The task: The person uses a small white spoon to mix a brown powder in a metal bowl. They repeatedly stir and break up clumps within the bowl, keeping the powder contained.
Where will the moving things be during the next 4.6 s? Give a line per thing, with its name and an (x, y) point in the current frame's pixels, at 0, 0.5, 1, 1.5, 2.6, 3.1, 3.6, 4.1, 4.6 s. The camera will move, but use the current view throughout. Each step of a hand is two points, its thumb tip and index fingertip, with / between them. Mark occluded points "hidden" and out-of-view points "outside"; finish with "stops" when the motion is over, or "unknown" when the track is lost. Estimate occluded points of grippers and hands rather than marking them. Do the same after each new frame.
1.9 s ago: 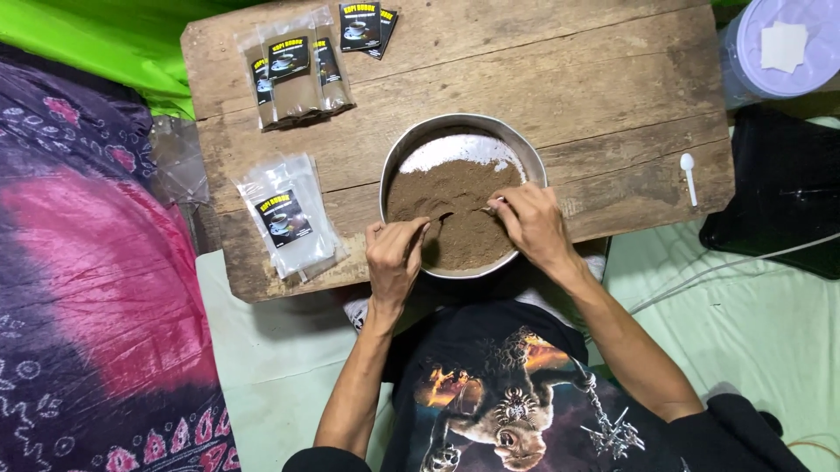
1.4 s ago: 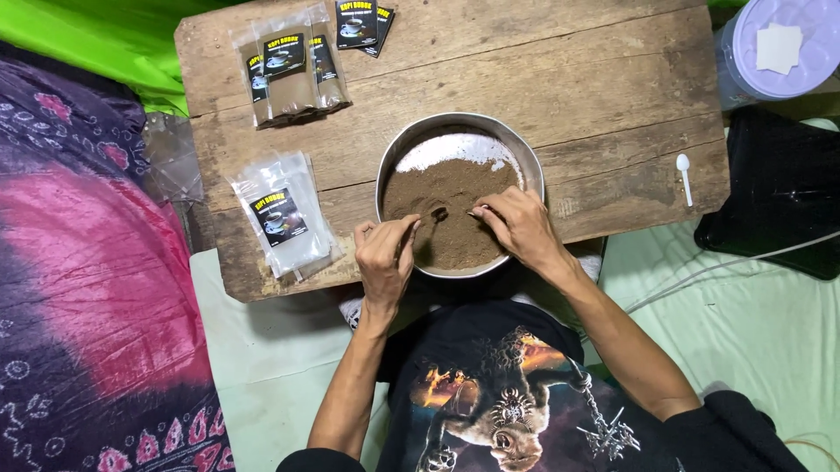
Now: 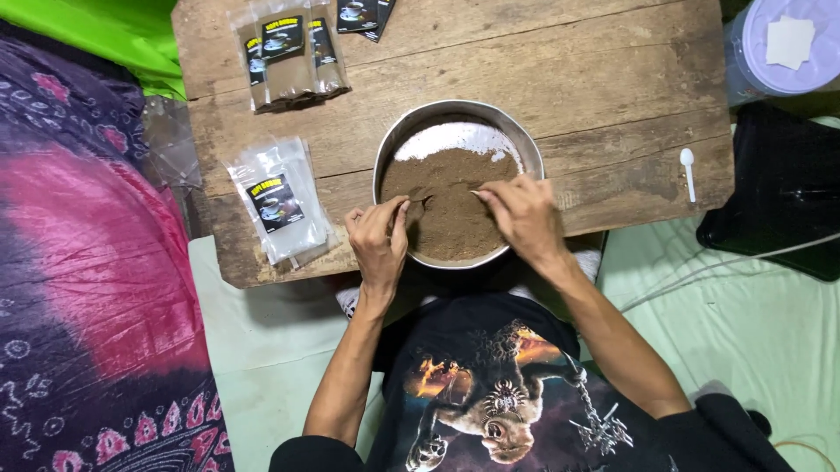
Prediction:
small dark metal spoon: (412, 199) (422, 208) (430, 216) (439, 223) (436, 220) (422, 217) (440, 215) (423, 210) (431, 209)
small shiny silver spoon: (482, 193) (499, 202) (486, 213) (491, 219) (493, 210) (519, 204) (496, 188) (511, 181) (487, 205)
left hand: (409, 202)/(408, 198) (422, 209)/(421, 205) (430, 223)/(431, 217) (437, 230)/(438, 222) (430, 226)/(430, 219) (415, 225)/(417, 219) (437, 222)/(437, 218) (419, 216)/(419, 213) (426, 215)/(427, 208)
right hand: (484, 195)/(485, 194) (507, 197)/(506, 196) (492, 223)/(488, 217) (495, 217)/(494, 215) (500, 209)/(499, 207) (521, 202)/(522, 198) (504, 185)/(500, 182) (518, 180)/(514, 175) (488, 208)/(488, 204)

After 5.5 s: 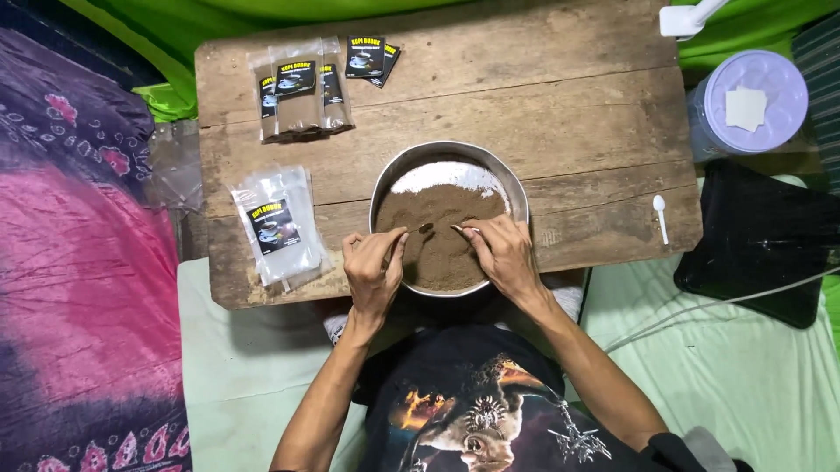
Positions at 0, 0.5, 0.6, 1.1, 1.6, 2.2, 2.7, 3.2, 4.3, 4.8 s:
small dark metal spoon: (412, 231) (412, 238) (416, 238) (418, 237) (421, 230) (405, 242) (414, 243) (408, 235) (418, 251) (409, 224)
small shiny silver spoon: (463, 229) (475, 235) (480, 222) (464, 230) (475, 222) (471, 236) (470, 230) (475, 216) (463, 255) (459, 218)
left hand: (407, 235)/(409, 230) (408, 239)/(408, 235) (410, 238)/(411, 234) (415, 240)/(415, 236) (415, 235)/(417, 231) (401, 248)/(401, 244) (410, 246)/(411, 242) (403, 237)/(403, 234) (409, 256)/(412, 250) (406, 228)/(408, 224)
right hand: (468, 231)/(463, 228) (479, 234)/(476, 233) (486, 226)/(483, 223) (470, 231)/(467, 229) (481, 232)/(477, 227) (475, 237)/(470, 234) (476, 232)/(473, 229) (481, 219)/(475, 215) (471, 261)/(469, 257) (466, 226)/(464, 224)

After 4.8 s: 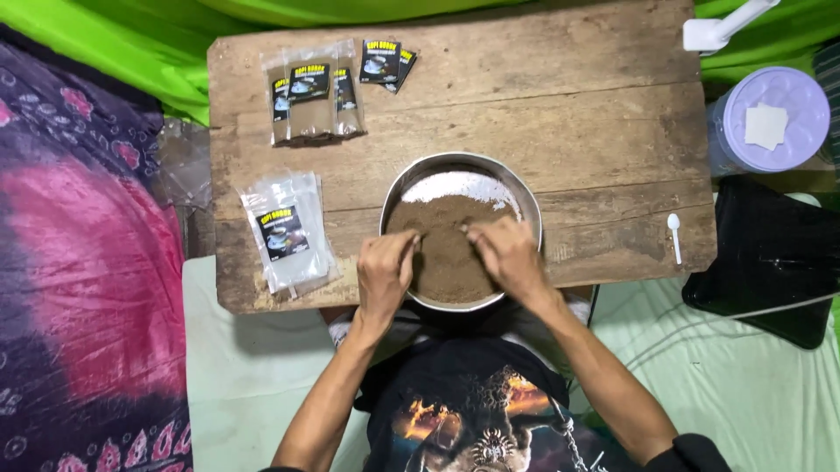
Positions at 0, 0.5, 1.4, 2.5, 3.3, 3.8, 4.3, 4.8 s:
small dark metal spoon: (419, 236) (417, 247) (426, 239) (417, 237) (408, 242) (426, 255) (429, 249) (431, 245)
small shiny silver spoon: (467, 229) (496, 239) (487, 229) (499, 225) (506, 227) (481, 255) (471, 251) (471, 252)
left hand: (416, 240)/(418, 236) (410, 250)/(412, 246) (418, 243)/(422, 238) (412, 246)/(415, 239) (400, 248)/(402, 244) (418, 262)/(421, 256) (420, 254)/(424, 248) (419, 252)/(425, 247)
right hand: (475, 238)/(472, 235) (500, 238)/(497, 235) (493, 223)/(487, 220) (511, 232)/(505, 230) (521, 229)/(515, 225) (487, 256)/(483, 253) (476, 263)/(472, 258) (477, 257)/(473, 253)

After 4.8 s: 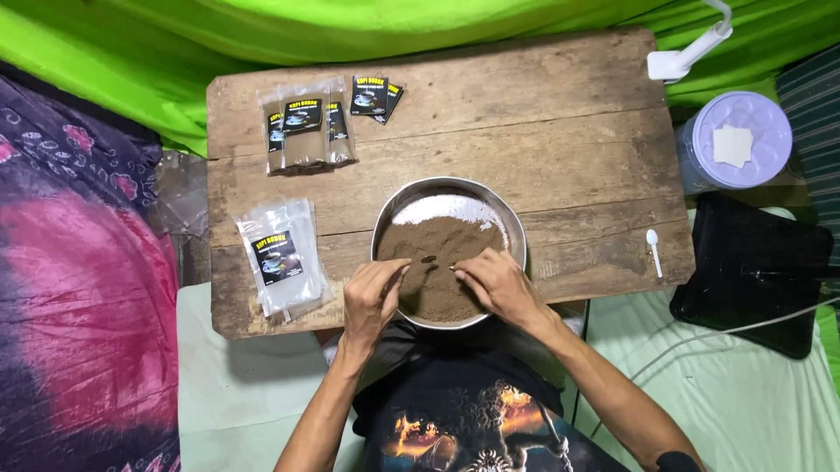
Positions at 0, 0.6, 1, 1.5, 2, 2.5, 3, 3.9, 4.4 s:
small dark metal spoon: (415, 262) (409, 279) (409, 257) (412, 264) (409, 277) (391, 255) (402, 288) (408, 284) (417, 277)
small shiny silver spoon: (455, 269) (493, 256) (467, 262) (446, 268) (486, 255) (497, 242) (488, 284) (472, 284) (452, 270)
left hand: (404, 270)/(410, 264) (401, 284)/(404, 279) (409, 263)/(411, 259) (411, 272)/(413, 269) (393, 286)/(396, 280) (386, 262)/(389, 257) (398, 293)/(400, 288) (406, 288)/(406, 284) (414, 282)/(416, 276)
right hand: (461, 273)/(458, 269) (504, 253)/(499, 250) (469, 261)/(467, 262) (454, 280)/(449, 274) (501, 256)/(492, 255) (502, 249)/(501, 243) (493, 283)/(494, 283) (472, 287)/(471, 287) (456, 279)/(453, 276)

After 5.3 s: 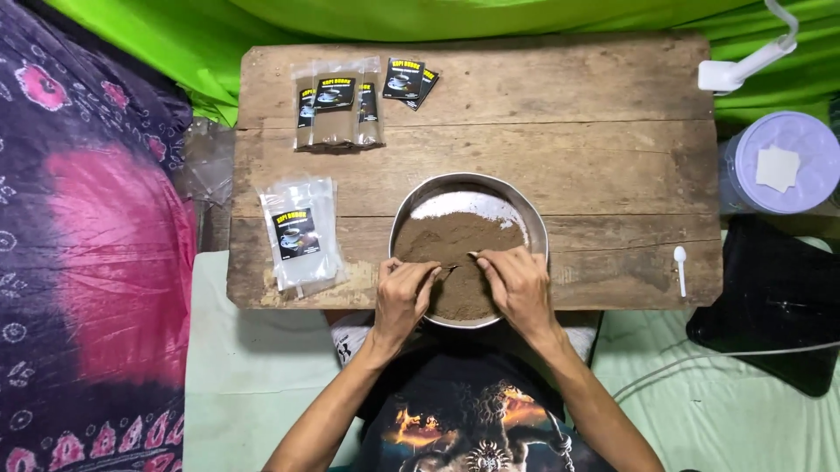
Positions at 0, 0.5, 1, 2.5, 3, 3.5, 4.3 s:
small shiny silver spoon: (475, 256) (485, 261) (469, 257) (493, 251) (480, 274) (461, 257) (467, 245)
right hand: (482, 261)/(479, 258) (492, 267)/(487, 264) (474, 269)/(472, 262) (502, 253)/(497, 248) (488, 282)/(487, 280) (462, 269)/(460, 264) (471, 251)/(469, 247)

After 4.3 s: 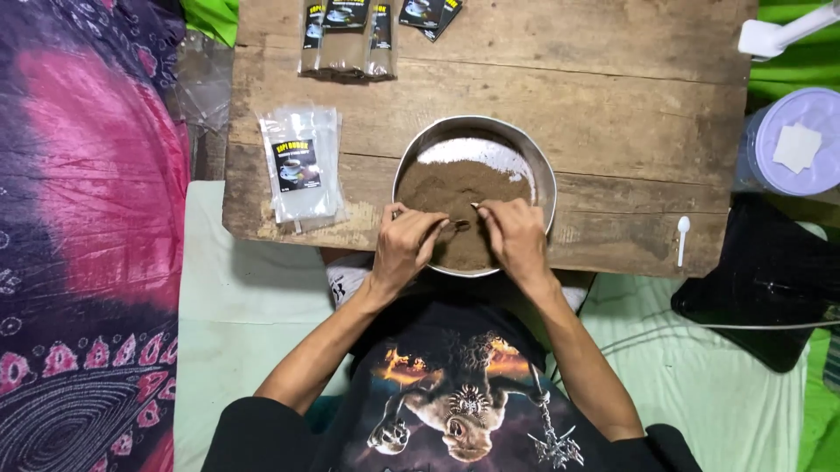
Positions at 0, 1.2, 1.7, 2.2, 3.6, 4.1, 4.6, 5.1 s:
small dark metal spoon: (450, 223) (416, 217) (442, 207) (445, 245) (446, 208) (448, 232) (439, 220) (447, 235)
small shiny silver spoon: (478, 206) (520, 227) (511, 202) (492, 261) (496, 215) (488, 245) (481, 241) (512, 225)
left hand: (445, 223)/(446, 220) (410, 217)/(412, 213) (434, 210)/(437, 206) (440, 250)/(444, 242) (440, 212)/(443, 209) (443, 236)/(445, 231) (435, 224)/(439, 220) (442, 239)/(444, 234)
right hand: (482, 213)/(480, 208) (523, 224)/(521, 223) (521, 202)/(516, 200) (498, 261)/(493, 257) (502, 220)/(499, 217) (489, 247)/(488, 246) (483, 245)/(479, 238) (518, 229)/(516, 224)

